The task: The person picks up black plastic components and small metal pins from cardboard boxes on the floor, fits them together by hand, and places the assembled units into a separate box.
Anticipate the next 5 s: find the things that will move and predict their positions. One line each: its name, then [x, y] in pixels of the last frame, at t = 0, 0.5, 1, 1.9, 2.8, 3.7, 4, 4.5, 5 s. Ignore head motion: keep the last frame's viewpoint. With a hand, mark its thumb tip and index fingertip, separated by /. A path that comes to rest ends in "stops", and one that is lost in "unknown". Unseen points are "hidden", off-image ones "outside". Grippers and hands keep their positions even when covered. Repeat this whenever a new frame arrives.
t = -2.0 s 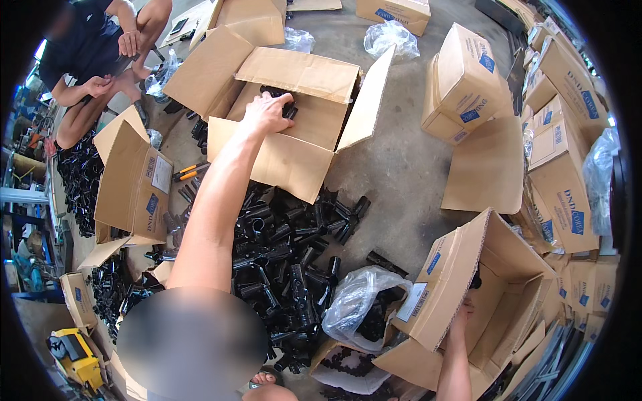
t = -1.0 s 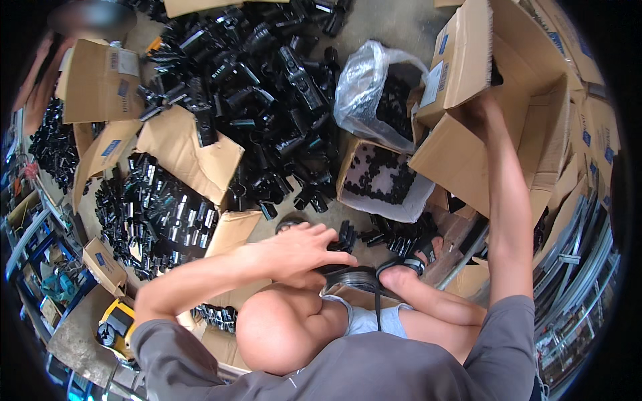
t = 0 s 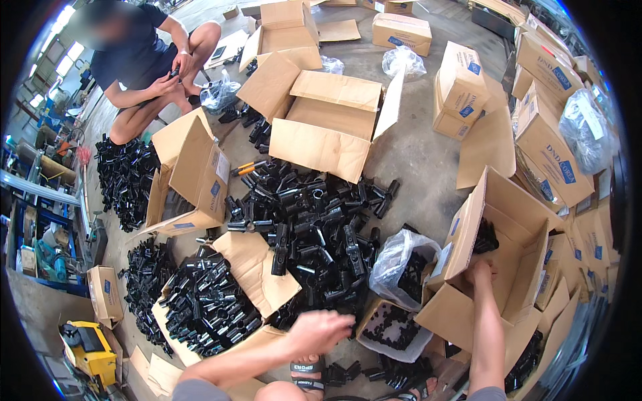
flat cardboard divider sheet: [331, 118] [331, 118] [326, 103] [468, 105] [432, 106] stops
left hand: [346, 333]/[351, 320] [364, 140]/[359, 118] [357, 113]/[357, 101] [448, 164]/[457, 136] [369, 144]/[346, 123] [366, 143]/[351, 129] [365, 144]/[358, 138] [360, 136]/[353, 130] [355, 132]/[342, 124]
right hand: [491, 263]/[491, 270] [485, 272]/[493, 278] [460, 279]/[490, 270] [477, 287]/[488, 277] [478, 284]/[491, 277] [481, 288]/[491, 278] [477, 282]/[488, 277] [480, 282]/[490, 276] [478, 276]/[487, 273]

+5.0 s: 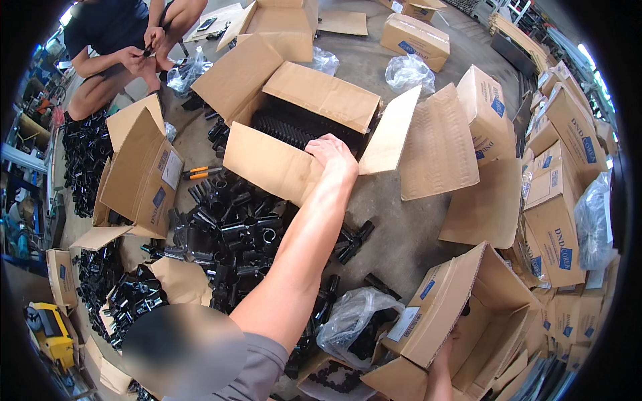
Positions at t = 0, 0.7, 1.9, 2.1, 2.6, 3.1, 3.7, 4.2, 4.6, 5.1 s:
left hand: [335, 152]/[320, 139] [346, 166]/[321, 145] [289, 145]/[261, 127] [290, 144]/[264, 129] [287, 144]/[266, 113] [287, 146]/[268, 108] [287, 144]/[271, 110] [288, 150]/[271, 106] [285, 150]/[272, 109] [288, 141]/[270, 107]

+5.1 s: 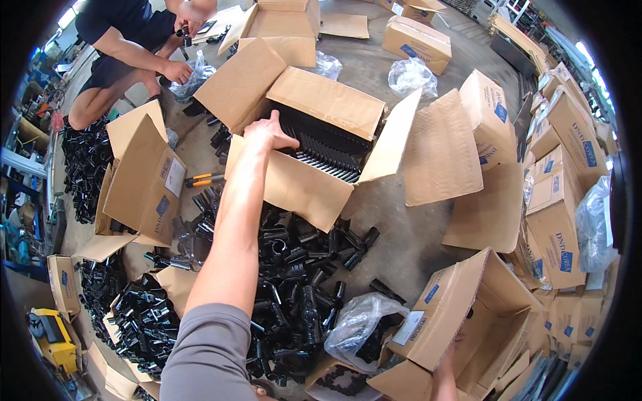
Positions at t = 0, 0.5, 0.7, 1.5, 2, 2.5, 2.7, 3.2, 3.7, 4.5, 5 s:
stack of black joint halves: [285, 134] [292, 120] [291, 116] outside outside stops
stack of black joint halves: [316, 158] [316, 158] [316, 158] [316, 158] [316, 158] [316, 158] [316, 158] [316, 158] [317, 153] [317, 134] [292, 399]
left hand: [293, 147]/[274, 112] [295, 101]/[295, 114] [279, 91]/[300, 107] outside outside [320, 190]/[307, 156] [325, 150]/[293, 122] [329, 166]/[300, 138] [315, 165]/[285, 122] [312, 105]/[329, 115] outside/[315, 385]
right hand: [446, 335]/[459, 328] [445, 335]/[457, 327] [442, 336]/[456, 330] [446, 310]/[462, 315] [447, 310]/[460, 316] [454, 325]/[464, 327] [449, 329]/[461, 325] [443, 336]/[458, 328] [440, 338]/[456, 327] [444, 333]/[458, 328] [438, 324]/[466, 322]

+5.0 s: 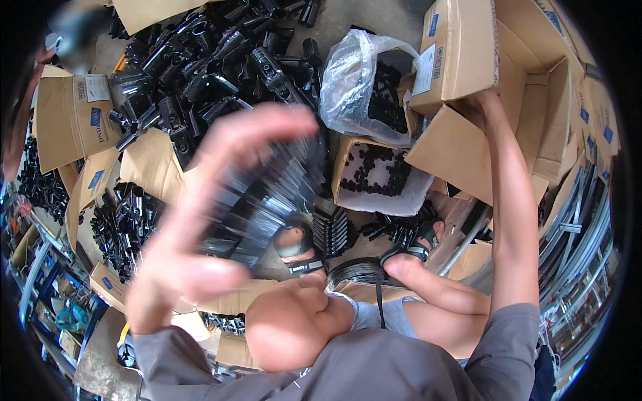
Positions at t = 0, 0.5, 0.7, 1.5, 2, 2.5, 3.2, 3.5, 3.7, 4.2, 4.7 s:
stack of black joint halves: [256, 206] [338, 241] [344, 241] hidden hidden hidden hidden hidden hidden hidden hidden
stack of black joint halves: hidden hidden hidden outside outside outside outside outside outside [72, 117] outside
left hand: [238, 271]/[285, 155] [329, 268]/[358, 242] [336, 264]/[364, 236] outside outside outside outside outside unknown
right hand: [458, 90]/[490, 89] [445, 76]/[486, 81] [464, 80]/[483, 82] [472, 107]/[485, 95] [470, 110]/[483, 98] [467, 107]/[480, 96] [468, 102]/[481, 91] [453, 97]/[478, 91] [435, 90]/[480, 91] [441, 86]/[480, 89] [560, 128]/[541, 126]

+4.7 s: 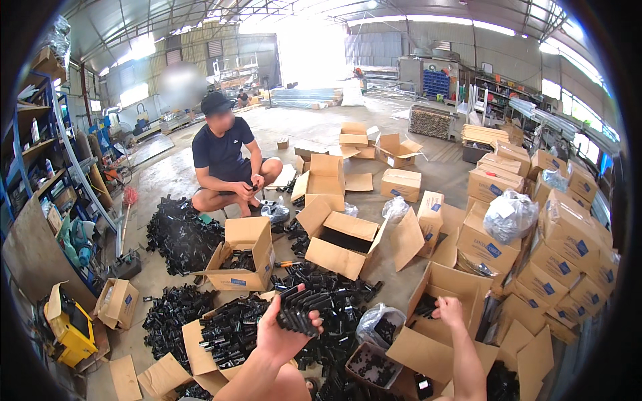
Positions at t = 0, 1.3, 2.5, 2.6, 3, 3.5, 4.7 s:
stack of black joint halves: [298, 313] [347, 300] [376, 347] [364, 353] [324, 368] [318, 364] [341, 370]
left hand: [277, 295]/[303, 287] [372, 340]/[378, 341] [363, 320]/[351, 313] [336, 307]/[334, 306] [325, 304]/[332, 302] [325, 302]/[332, 300] [351, 324]/[351, 317]
right hand: [438, 299]/[436, 307] [388, 331]/[374, 335] [419, 344]/[413, 347] [405, 350]/[404, 355] [355, 383]/[357, 394] [335, 383]/[347, 378] outside

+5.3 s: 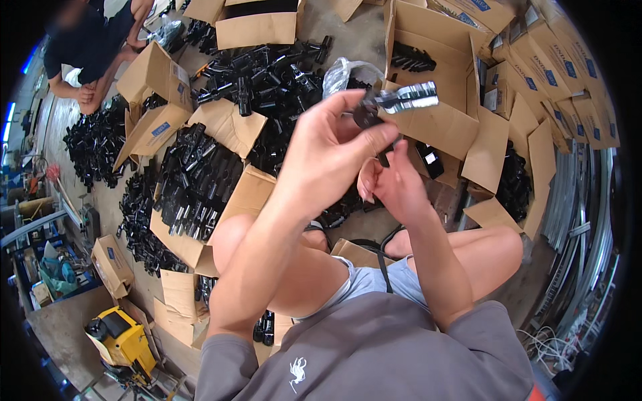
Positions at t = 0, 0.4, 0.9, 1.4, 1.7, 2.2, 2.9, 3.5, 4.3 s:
black T-shaped joint half: [389, 112] [331, 78] [356, 86] [380, 83] [409, 78] [441, 94] [331, 30] [296, 24] [291, 27]
black T-shaped joint half: hidden hidden [405, 133] [398, 72] [415, 70] [444, 88] [335, 22] [293, 15] [291, 15]
left hand: [391, 128]/[383, 106] [327, 84]/[332, 79] [346, 87]/[364, 85] [378, 87]/[381, 76] [407, 96]/[399, 76] [441, 125]/[433, 92] [342, 58]/[330, 40] [316, 36]/[270, 2] [305, 44]/[285, 12]
right hand: [388, 151]/[369, 168] [365, 198]/[369, 197] [422, 124]/[424, 109] [400, 79]/[405, 56] [429, 74]/[424, 55] [455, 92]/[451, 76] [438, 81]/[428, 76] [356, 90]/[357, 87] [362, 78]/[364, 69]

